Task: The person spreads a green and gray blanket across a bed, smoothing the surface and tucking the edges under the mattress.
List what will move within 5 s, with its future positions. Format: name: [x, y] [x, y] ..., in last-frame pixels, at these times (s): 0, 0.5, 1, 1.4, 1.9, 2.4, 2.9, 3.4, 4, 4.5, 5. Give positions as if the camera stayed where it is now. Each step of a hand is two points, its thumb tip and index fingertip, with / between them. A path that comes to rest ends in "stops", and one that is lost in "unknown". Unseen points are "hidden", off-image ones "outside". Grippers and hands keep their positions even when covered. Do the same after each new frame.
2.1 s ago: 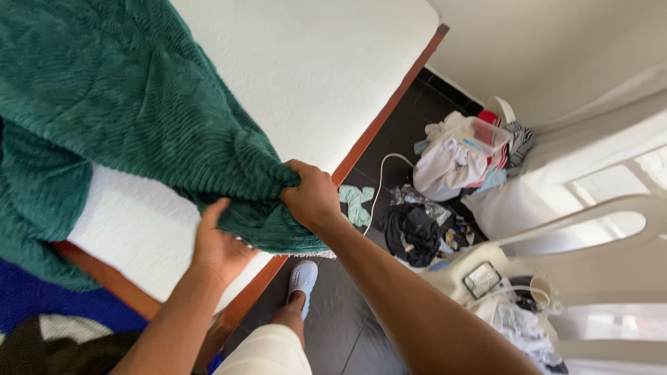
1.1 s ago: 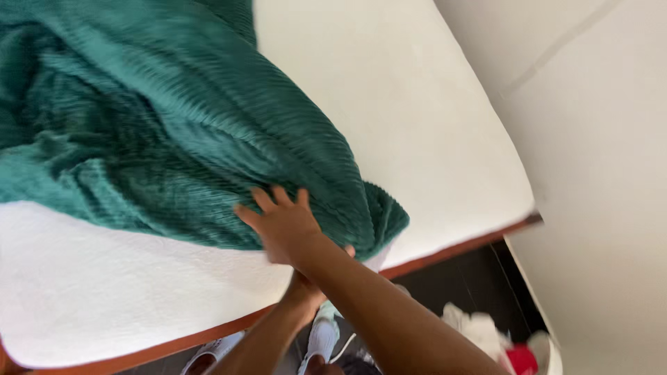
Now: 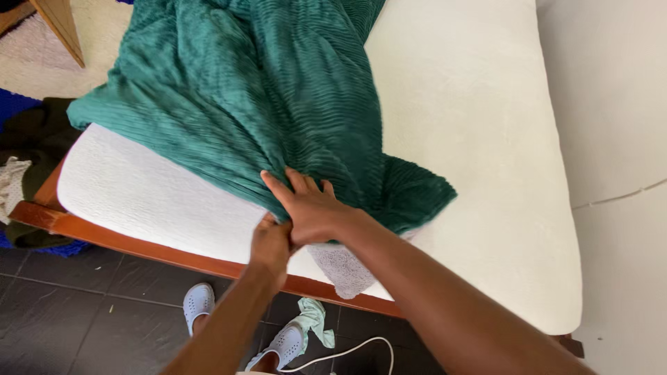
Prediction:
green and gray ribbed blanket: [255, 99] [254, 103] [240, 115] [228, 106] [219, 102] [222, 115] [229, 131] [229, 131] [229, 131] [223, 131] [214, 122]
left hand: [289, 221]/[293, 215] [177, 159]/[198, 154] [210, 256]/[202, 233] [140, 202]/[154, 204] [38, 165]/[39, 153] outside/[3, 235] [184, 206]/[171, 187] [286, 228]/[277, 201] [337, 245]/[332, 217] [371, 183]/[342, 173] [282, 195]/[295, 198]
right hand: [289, 243]/[266, 174] [297, 227]/[271, 209] [233, 276]/[233, 199] [197, 213]/[175, 183] [188, 221]/[159, 210] [154, 234]/[131, 223] [205, 223]/[195, 196] [327, 247]/[311, 218] [378, 255]/[386, 213] [350, 208]/[346, 201] [379, 186]/[372, 202]

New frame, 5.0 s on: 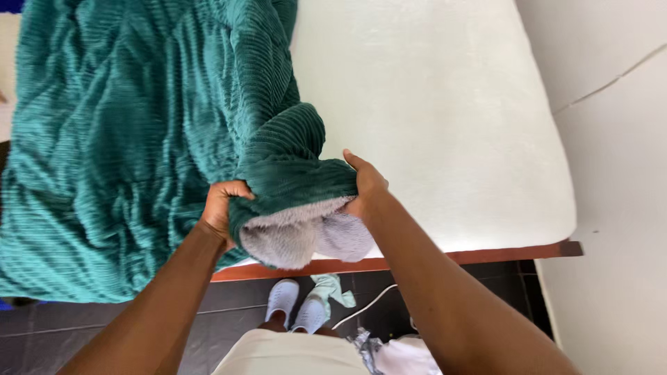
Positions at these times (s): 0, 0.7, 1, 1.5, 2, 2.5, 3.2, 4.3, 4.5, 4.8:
green and gray ribbed blanket: [156, 135] [136, 106] [148, 116] [170, 129] [188, 117] [232, 112] [268, 114] [345, 144] [350, 147] [365, 149]
left hand: [251, 195]/[265, 194] [282, 153]/[278, 150] [266, 171]/[284, 162] [262, 125]/[278, 158] [322, 177]/[327, 175] [366, 132]/[349, 128] [432, 127]/[387, 135] [496, 137]/[452, 149] [495, 137]/[454, 151] [518, 134]/[471, 147]
right hand: [347, 155]/[347, 171] [245, 231]/[220, 223] [323, 178]/[324, 182] [336, 162]/[321, 146] [345, 133]/[363, 142] [375, 157]/[389, 131] [422, 164]/[425, 140] [506, 168]/[497, 148] [511, 168]/[500, 148] [526, 162]/[515, 147]

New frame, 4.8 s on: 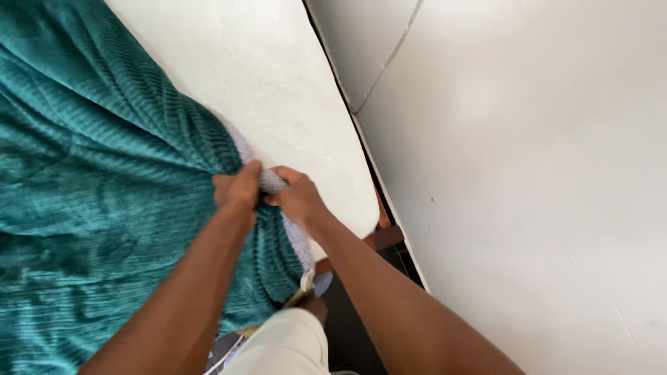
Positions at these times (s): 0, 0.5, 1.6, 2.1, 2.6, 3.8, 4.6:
green and gray ribbed blanket: [109, 177] [178, 185] [289, 168] [327, 185] [292, 187] [285, 123] [320, 77]
left hand: [259, 161]/[221, 175] [316, 167]/[272, 184] [393, 172]/[355, 173] [452, 184]/[440, 174] [391, 149]/[359, 146] [360, 102]/[355, 115] [396, 43]/[382, 60]
right hand: [275, 196]/[267, 175] [326, 186]/[317, 177] [372, 139]/[366, 154] [412, 159]/[401, 164] [396, 180]/[380, 166] [357, 50]/[350, 51] [413, 38]/[397, 58]

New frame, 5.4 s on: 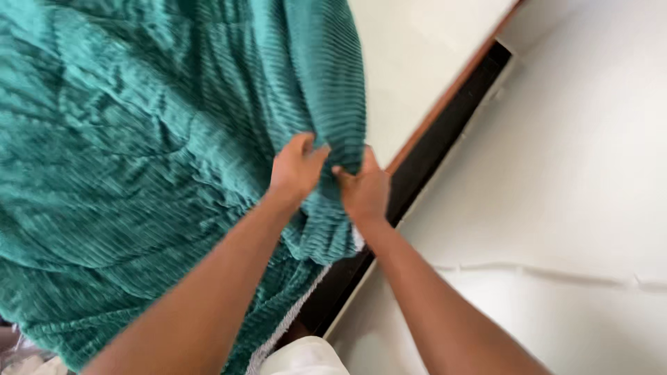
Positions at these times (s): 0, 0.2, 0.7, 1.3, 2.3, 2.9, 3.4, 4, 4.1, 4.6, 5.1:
green and gray ribbed blanket: [167, 156] [158, 134] [157, 97] [140, 37] [140, 79] stops
left hand: [326, 151]/[312, 145] [344, 155]/[309, 143] [330, 164]/[329, 153] [346, 15]/[334, 21] [52, 56]/outside [129, 47]/[50, 2] outside [346, 82]/[324, 57] [348, 89]/[327, 69] [349, 114]/[322, 108] [344, 138]/[319, 129]
right hand: [337, 171]/[352, 162] [319, 182]/[330, 167] [331, 131]/[341, 132] [338, 7]/outside [34, 37]/outside [116, 34]/outside outside [355, 57]/[369, 38] [357, 76]/[373, 56] [345, 136]/[364, 127] [358, 139]/[366, 131]

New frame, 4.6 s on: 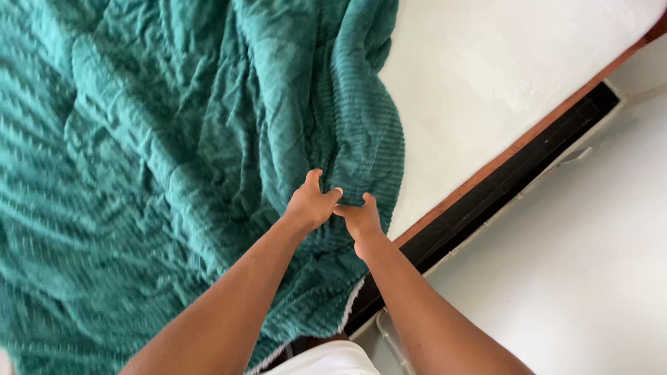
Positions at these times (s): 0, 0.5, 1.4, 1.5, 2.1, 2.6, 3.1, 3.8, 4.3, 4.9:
green and gray ribbed blanket: [188, 167] [188, 167] [142, 174] [131, 175] [185, 84] [247, 20] outside [313, 18] outside outside
left hand: [339, 194]/[317, 174] [333, 214]/[313, 193] [326, 199]/[323, 194] [326, 210]/[317, 202] [359, 94]/[350, 81] [373, 84]/[370, 82] [446, 36]/[434, 34] [476, 56]/[443, 16] outside outside/[509, 4]
right hand: [337, 210]/[368, 195] [350, 217]/[370, 201] [350, 122]/[342, 123] [336, 134]/[358, 114] [391, 68]/[370, 91] [415, 36]/[411, 10] [476, 23]/[447, 69] outside outside outside

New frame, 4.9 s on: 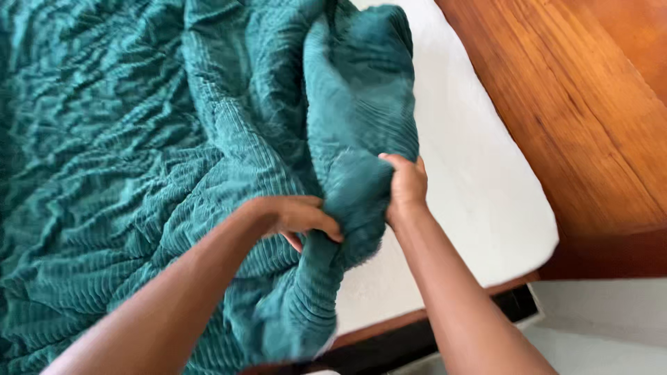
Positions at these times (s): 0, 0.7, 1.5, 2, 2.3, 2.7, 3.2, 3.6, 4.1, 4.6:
green and gray ribbed blanket: [188, 161] [206, 140] [239, 145] [274, 150] [363, 151] [408, 146] [440, 151] [472, 143] [495, 150] [462, 167]
left hand: [336, 231]/[334, 218] [355, 193]/[364, 202] [349, 209]/[353, 215] [393, 207]/[391, 205] [458, 173]/[448, 179] [483, 218]/[486, 222] [524, 186]/[482, 178] [566, 183]/[537, 193] [610, 179]/[580, 203] [571, 231]/[554, 220]
right hand: [383, 158]/[389, 150] [415, 176]/[397, 173] [400, 205]/[412, 194] [440, 194]/[442, 183] [481, 195]/[477, 190] [528, 158]/[575, 146] [567, 182]/[591, 157] [568, 205]/[576, 180] [601, 236]/[587, 219] [582, 245]/[603, 225]

